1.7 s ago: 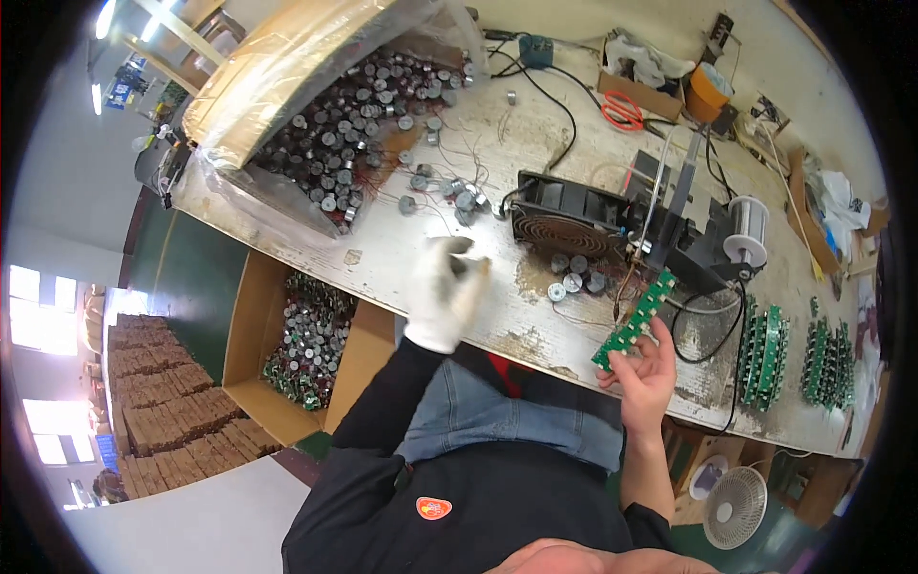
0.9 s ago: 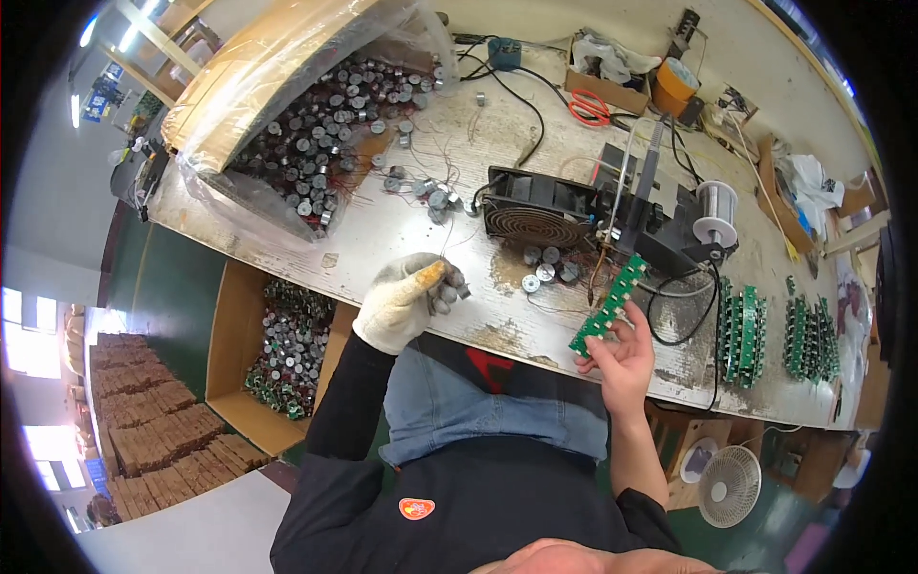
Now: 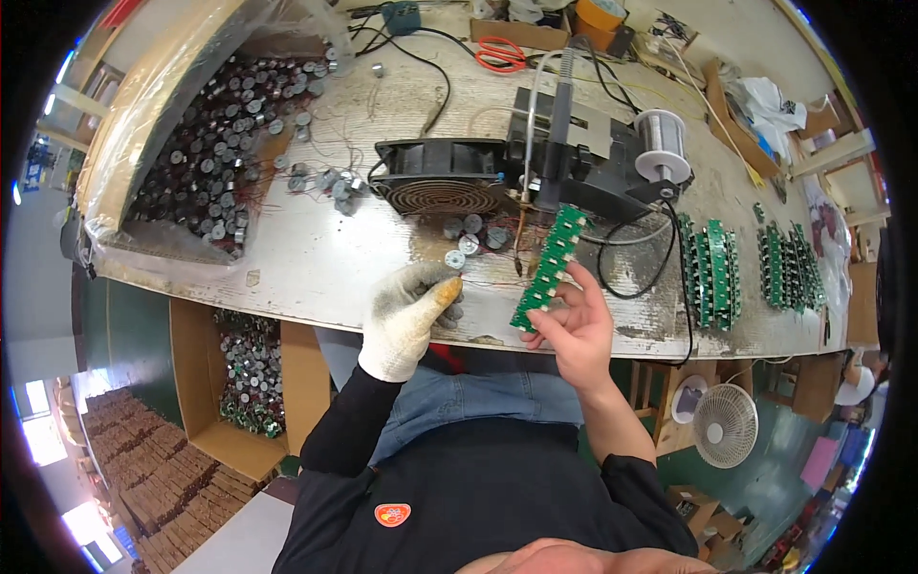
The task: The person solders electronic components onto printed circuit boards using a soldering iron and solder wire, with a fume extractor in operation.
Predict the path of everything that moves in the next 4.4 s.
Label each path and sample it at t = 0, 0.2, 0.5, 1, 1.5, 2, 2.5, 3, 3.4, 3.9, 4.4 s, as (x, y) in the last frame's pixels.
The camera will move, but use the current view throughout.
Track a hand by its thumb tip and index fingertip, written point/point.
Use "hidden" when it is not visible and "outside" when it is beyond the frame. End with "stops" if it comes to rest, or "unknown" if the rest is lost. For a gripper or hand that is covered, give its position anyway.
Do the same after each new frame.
small round silver motor with wires: (453, 313) (471, 327) hidden hidden hidden hidden hidden hidden hidden hidden hidden
left hand: (453, 283)/(458, 279) (482, 295)/(482, 292) (501, 300)/(502, 303) (508, 293)/(506, 298) (507, 289)/(507, 294) (506, 299)/(507, 301) (506, 295)/(505, 297) (505, 300)/(500, 301) (440, 276)/(432, 264) (358, 201)/(332, 194) (346, 266)/(340, 261)
right hand: (537, 317)/(563, 262) (540, 319)/(563, 263) (540, 320)/(562, 261) (541, 312)/(566, 252) (543, 309)/(568, 248) (540, 314)/(565, 254) (541, 312)/(567, 251) (543, 314)/(565, 255) (544, 300)/(569, 249) stops

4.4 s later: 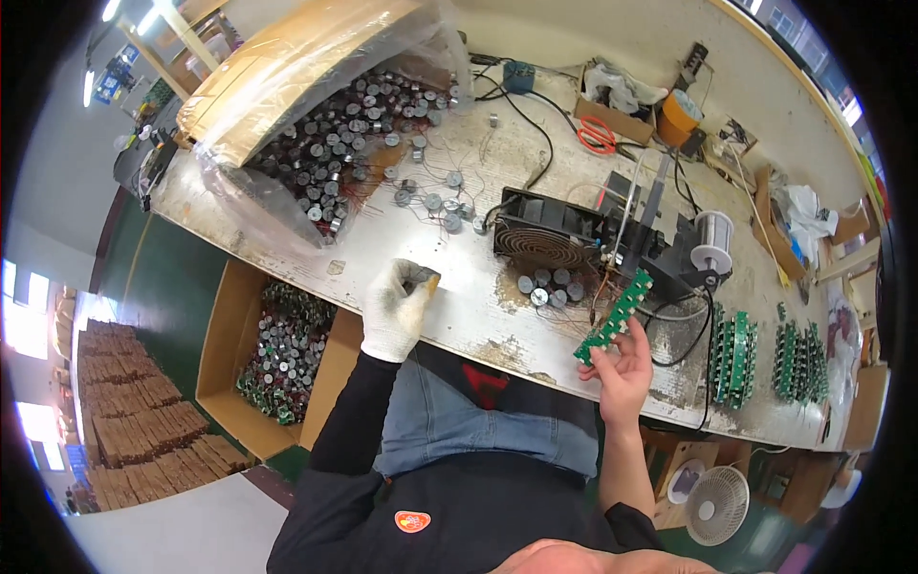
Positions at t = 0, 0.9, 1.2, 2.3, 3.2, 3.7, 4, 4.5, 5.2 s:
small round silver motor with wires: hidden hidden (495, 301) (523, 315) hidden hidden hidden hidden hidden
left hand: (433, 283)/(428, 277) (516, 317)/(520, 297) (531, 329)/(532, 317) (568, 350)/(565, 356) (574, 334)/(574, 345) (569, 340)/(569, 346) (565, 344)/(565, 350) stops

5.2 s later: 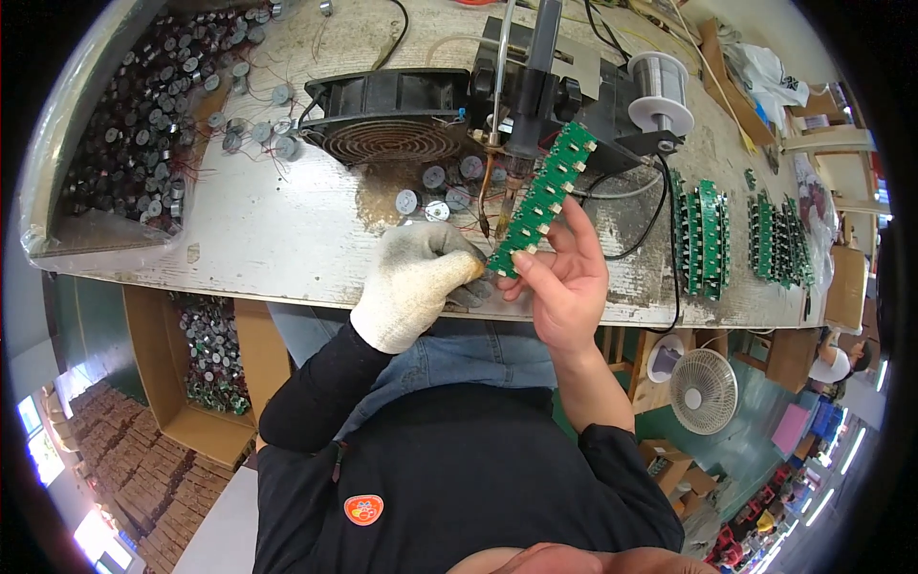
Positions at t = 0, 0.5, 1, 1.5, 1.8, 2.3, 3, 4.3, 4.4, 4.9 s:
green circuit board strip: (542, 199) (540, 221) (532, 377) (254, 359) (193, 238) (194, 207) (203, 175) (259, 170) (258, 169) (222, 182)
left hand: (471, 263)/(473, 273) (463, 294)/(466, 289) (512, 362)/(524, 338) (297, 347)/(291, 307) (201, 235)/(232, 205) (194, 210)/(218, 182) (195, 189)/(223, 166) (253, 205)/(251, 179) (246, 207)/(242, 179) (234, 199)/(237, 156)
right hand: (523, 259)/(557, 194) (523, 280)/(555, 214) (522, 418)/(557, 365) (331, 339)/(325, 328) (241, 198)/(241, 218) (221, 165)/(223, 177) (223, 148)/(236, 144) (258, 165)/(282, 128) (263, 162)/(289, 126) (218, 227)/(241, 155)

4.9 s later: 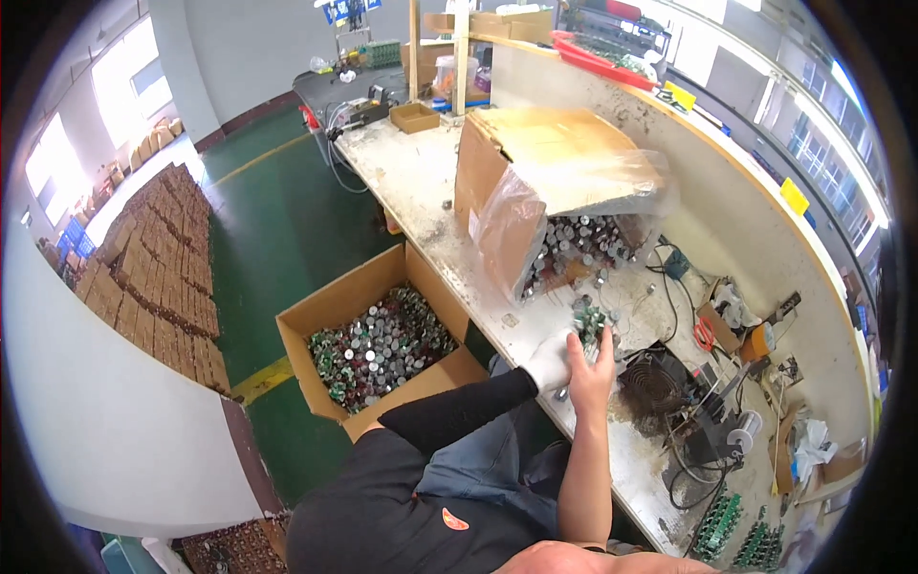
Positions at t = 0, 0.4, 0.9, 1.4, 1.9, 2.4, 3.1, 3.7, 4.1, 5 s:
green circuit board strip: (587, 324) (488, 301) hidden hidden hidden hidden hidden hidden hidden hidden
left hand: (584, 337)/(598, 323) (502, 320)/(507, 327) (400, 311)/(387, 302) (425, 336)/(521, 363) (552, 449)/(600, 480) (578, 460)/(610, 487) (566, 456)/(598, 483) (569, 484)/(600, 508) (555, 502)/(586, 509) (525, 469)/(511, 483)
right hand: (573, 339)/(601, 325) (552, 445)/(562, 424) (551, 486)/(554, 473) (533, 488)/(535, 473) (562, 484)/(550, 487) (570, 495)/(554, 504) (589, 505)/(575, 511) (582, 502)/(572, 503) (584, 503)/(571, 504) (733, 528)/(723, 518)

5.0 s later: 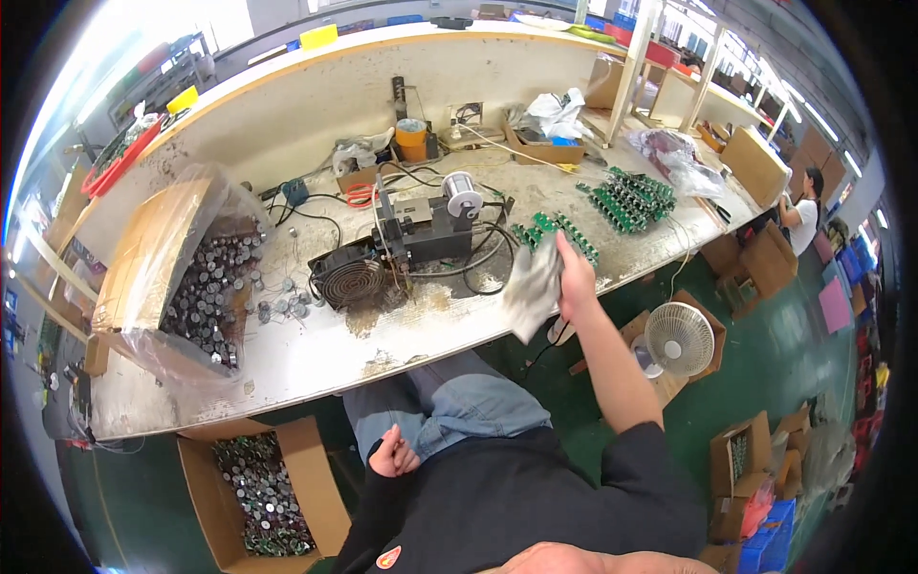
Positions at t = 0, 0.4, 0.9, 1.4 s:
white work glove: (532, 287) (515, 264) stops
left hand: (391, 427)/(399, 446) (356, 430)/(365, 446) (333, 428)/(327, 438) (361, 426)/(330, 431)
right hand: (560, 235)/(544, 243) (510, 352)/(526, 335) (547, 271)/(551, 243) (521, 139)/(533, 136)

